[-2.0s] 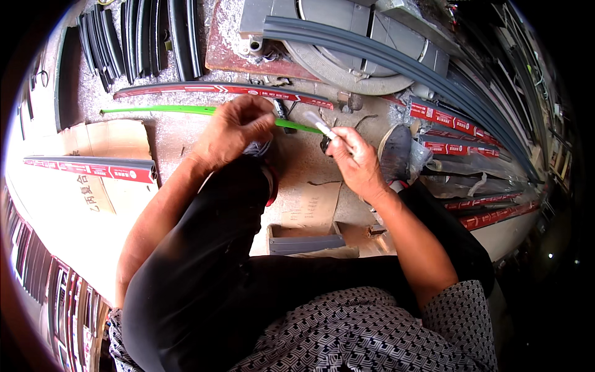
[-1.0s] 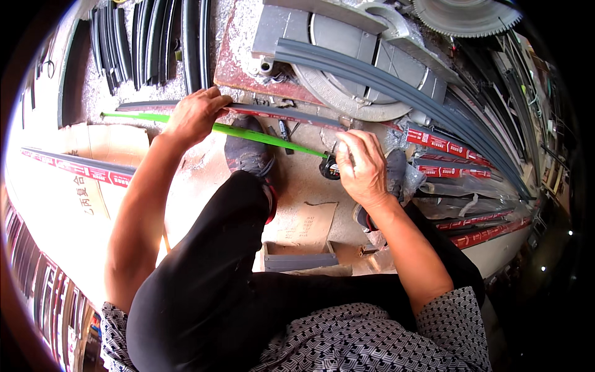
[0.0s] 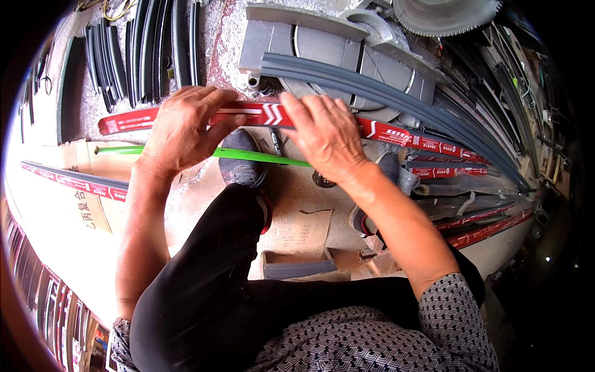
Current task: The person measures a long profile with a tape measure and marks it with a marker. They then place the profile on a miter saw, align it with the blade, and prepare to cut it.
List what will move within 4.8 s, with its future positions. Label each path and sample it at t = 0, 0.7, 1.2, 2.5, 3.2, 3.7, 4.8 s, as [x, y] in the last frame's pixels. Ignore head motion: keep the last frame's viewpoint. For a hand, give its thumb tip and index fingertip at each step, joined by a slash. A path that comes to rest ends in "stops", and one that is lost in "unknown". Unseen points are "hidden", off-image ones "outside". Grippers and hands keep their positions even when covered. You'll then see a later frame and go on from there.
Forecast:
curved profile with red label film: [274, 115] [388, 96] [396, 99] [397, 99] [398, 100] [396, 99] [392, 99]
left hand: [240, 121]/[233, 99] [221, 92]/[199, 67] [250, 97]/[235, 68] [267, 109]/[254, 77] stops
right hand: [296, 124]/[289, 97] [395, 113]/[399, 85] [412, 119]/[414, 93] [416, 119]/[419, 94] [417, 118]/[420, 93] [417, 118]/[418, 93] [411, 117]/[410, 90]

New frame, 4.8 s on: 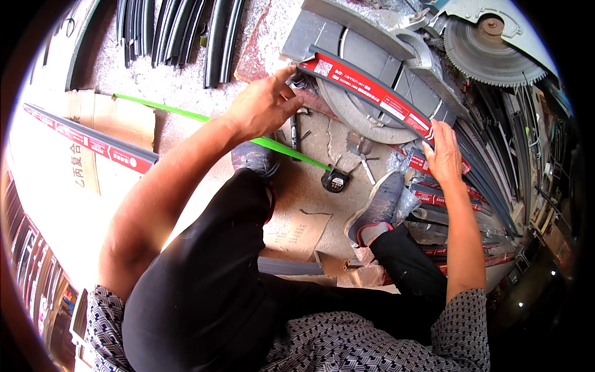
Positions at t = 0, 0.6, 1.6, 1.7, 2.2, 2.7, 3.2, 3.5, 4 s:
long gray ribbed curved profile: [470, 161] [420, 129] [420, 130] [420, 130] [420, 132] [418, 132] [408, 127] [412, 126] [415, 130]
right hand: [428, 144]/[434, 119] [433, 139]/[437, 112] [432, 120]/[432, 117] [433, 120]/[432, 117] [434, 118]/[432, 117] [434, 116]/[433, 118] [416, 125]/[424, 112] [419, 122]/[423, 113] [427, 112]/[426, 112]

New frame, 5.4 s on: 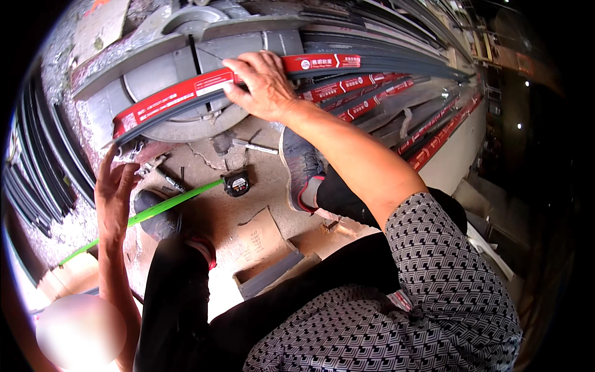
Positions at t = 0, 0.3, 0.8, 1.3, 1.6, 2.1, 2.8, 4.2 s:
curved profile with red label film: [232, 76] [222, 80] [226, 77] [224, 92] [224, 98] [226, 101] [226, 104] [230, 108]
long gray ribbed curved profile: [305, 73] [299, 75] [237, 88] [234, 105] [234, 113] [227, 118] [225, 124] [243, 123]
left hand: [133, 165]/[119, 144] [125, 167]/[116, 149] [124, 155]/[126, 139] [123, 167]/[125, 153] [125, 175]/[125, 150] [126, 172]/[126, 140] [122, 175]/[127, 143] [131, 185]/[132, 145]
right hand: [229, 89]/[227, 64] [227, 101]/[223, 64] [239, 91]/[233, 59] [247, 101]/[238, 68] [254, 100]/[243, 71] [247, 108]/[251, 69] [249, 102]/[257, 72] [254, 70]/[271, 72]

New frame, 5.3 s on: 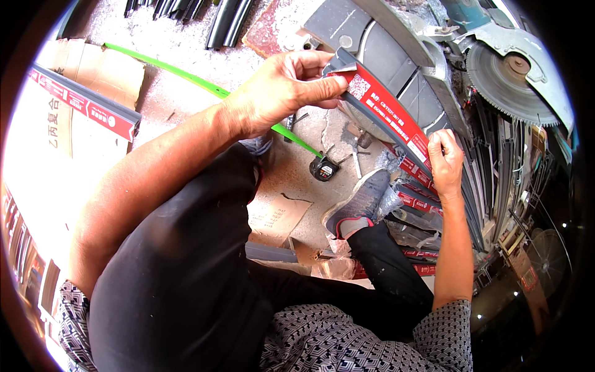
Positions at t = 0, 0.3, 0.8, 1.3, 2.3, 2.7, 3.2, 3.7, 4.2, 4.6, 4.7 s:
curved profile with red label film: [420, 147] [418, 145] [410, 143] [414, 140] [460, 140] [450, 145] [457, 131] [454, 121] [443, 118] [437, 118] [436, 118]
long gray ribbed curved profile: [418, 163] [419, 163] [406, 156] [408, 151] [427, 153] [423, 151] [425, 156] [426, 150] [425, 148] [424, 143] [423, 143]
left hand: [347, 85]/[354, 79] [347, 82]/[352, 79] [351, 83]/[350, 81] [351, 104]/[358, 71] [363, 83]/[371, 66] [363, 85]/[373, 66] [375, 89]/[383, 68] [379, 89]/[385, 68] [380, 93]/[383, 75] stops
right hand: [432, 135]/[432, 145] [433, 133]/[430, 136] [395, 147]/[418, 118] [399, 147]/[419, 121] [440, 160]/[464, 130] [434, 171]/[451, 135] [442, 159]/[443, 137] [446, 151]/[448, 132] [440, 146]/[445, 124] [433, 144]/[442, 123] [432, 143]/[442, 123]

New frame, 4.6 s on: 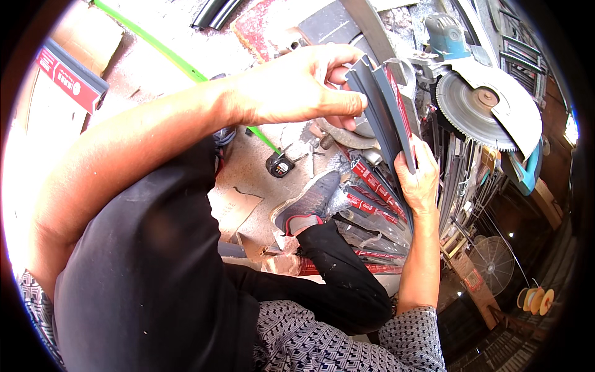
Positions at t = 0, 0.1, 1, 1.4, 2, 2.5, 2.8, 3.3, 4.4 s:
curved profile with red label film: [402, 130] [401, 130] [391, 139] [394, 143] [393, 147] [390, 146] stops
long gray ribbed curved profile: [390, 151] [389, 151] [381, 151] [385, 157] [386, 161] [384, 161] stops
left hand: [367, 104]/[368, 89] [368, 104]/[368, 90] [374, 102]/[367, 88] [371, 79]/[365, 92] [335, 65]/[355, 97] [328, 65]/[351, 99] [325, 65]/[347, 97] [323, 72]/[344, 97] [323, 67]/[343, 97]
right hand: [395, 152]/[405, 135] [394, 151]/[405, 135] [378, 161]/[403, 138] [378, 167]/[402, 144] [376, 163]/[401, 143] [375, 165]/[399, 142] [374, 166]/[399, 142] [378, 164]/[396, 142] [389, 157]/[395, 138]

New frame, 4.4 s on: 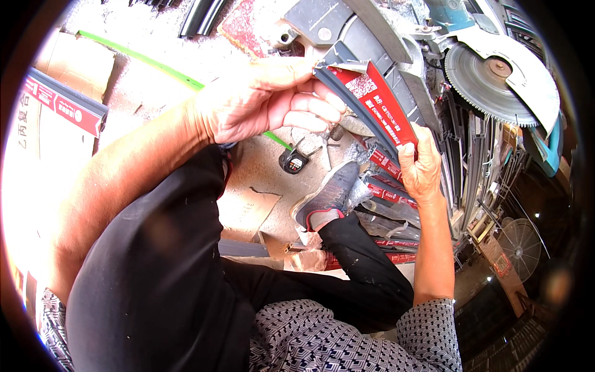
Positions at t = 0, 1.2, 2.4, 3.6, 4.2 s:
curved profile with red label film: [397, 128] [393, 128] [385, 128] [312, 27] [294, 16]
long gray ribbed curved profile: [390, 147] [391, 148] [381, 141] [401, 134] [385, 114]
left hand: [309, 55]/[339, 84] [300, 59]/[327, 80] [256, 4]/[283, 22] outside outside
right hand: [402, 143]/[407, 122] [385, 144]/[401, 121] [377, 137]/[392, 115] [296, 30]/[316, 16] [367, 84]/[342, 90]

